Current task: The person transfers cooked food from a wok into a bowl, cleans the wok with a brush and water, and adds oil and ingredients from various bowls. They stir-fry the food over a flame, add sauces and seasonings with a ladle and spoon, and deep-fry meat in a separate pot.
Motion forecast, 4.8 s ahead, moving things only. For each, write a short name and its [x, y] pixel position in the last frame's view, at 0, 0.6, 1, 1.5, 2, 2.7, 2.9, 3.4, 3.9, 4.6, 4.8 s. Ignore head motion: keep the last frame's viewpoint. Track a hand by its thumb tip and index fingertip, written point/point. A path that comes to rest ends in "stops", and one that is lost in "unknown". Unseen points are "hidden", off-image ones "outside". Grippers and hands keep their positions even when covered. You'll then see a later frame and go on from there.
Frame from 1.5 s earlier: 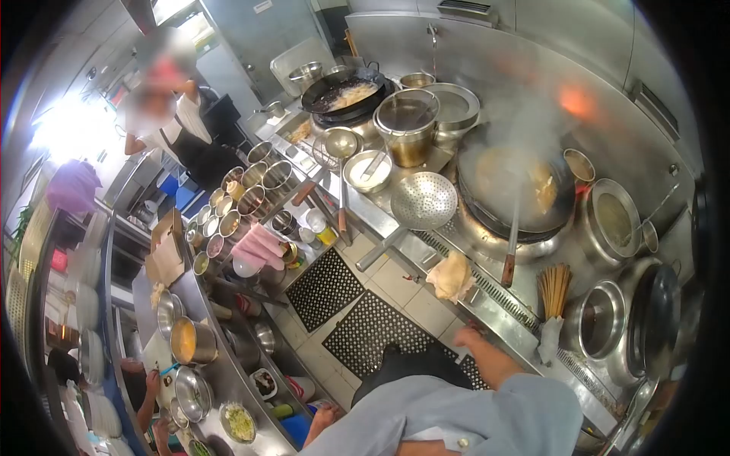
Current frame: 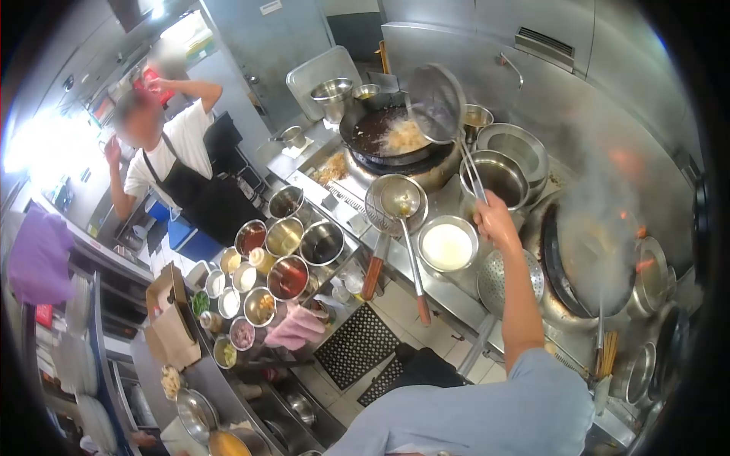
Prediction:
long-handled mesh strainer: [435, 104] [427, 112] [394, 129] [402, 105] [386, 126] [379, 121] [376, 120] [405, 119] hidden hidden hidden
left hand: [342, 429]/[342, 433] [307, 408]/[311, 411] [328, 420]/[328, 421] [335, 428]/[331, 426] outside outside outside outside [360, 437]/[363, 438] [502, 450]/[500, 451] outside
right hand: [479, 205]/[474, 197] [440, 161]/[437, 160] [415, 159]/[417, 159] [430, 154]/[428, 149] [413, 160]/[418, 151] [417, 178]/[420, 170] [430, 178]/[431, 161] [432, 160]/[433, 149] [425, 300]/[419, 291] outside outside

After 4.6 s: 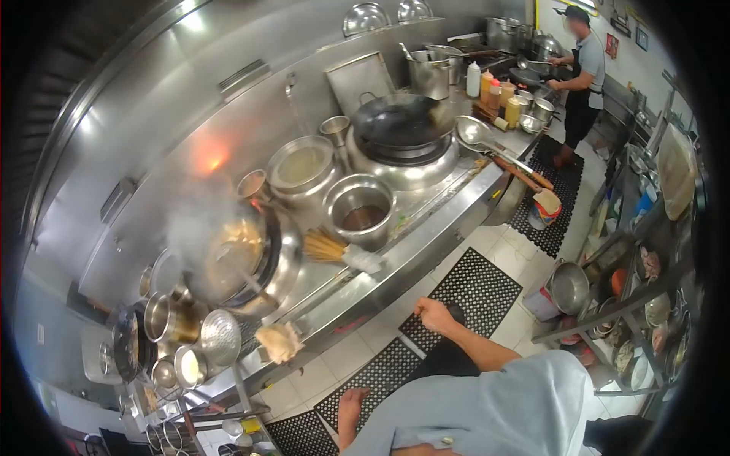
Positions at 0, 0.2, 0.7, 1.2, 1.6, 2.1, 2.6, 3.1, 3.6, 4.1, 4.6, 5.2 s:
empty black wok: [399, 120] [399, 120] [399, 120] [401, 133] [384, 117] [390, 114] [400, 118] [406, 119] [411, 114] stops
bamboo wok brush: [489, 115] [489, 115] [489, 115] [489, 115] [489, 115] [489, 115] [489, 115] [485, 111] [436, 100] [426, 138] [426, 102] [397, 68]
left hand: [358, 393]/[364, 392] [392, 365]/[396, 364] [459, 246]/[457, 252] [459, 133]/[453, 136] [436, 98]/[441, 110] [440, 102]/[441, 115] [454, 115]/[451, 124] [454, 128]/[450, 133] [457, 125]/[454, 126] [454, 126]/[452, 126] [456, 126]/[454, 127] [478, 179]/[469, 179]
right hand: [425, 311]/[418, 311] [470, 264]/[468, 265] [503, 227]/[504, 230] [489, 180]/[485, 181] [489, 177]/[484, 178] [491, 177]/[486, 179] [489, 185]/[484, 189] [494, 121]/[492, 111] [440, 101]/[437, 93] [438, 121]/[419, 123] [438, 99]/[424, 99] [415, 81]/[404, 67]

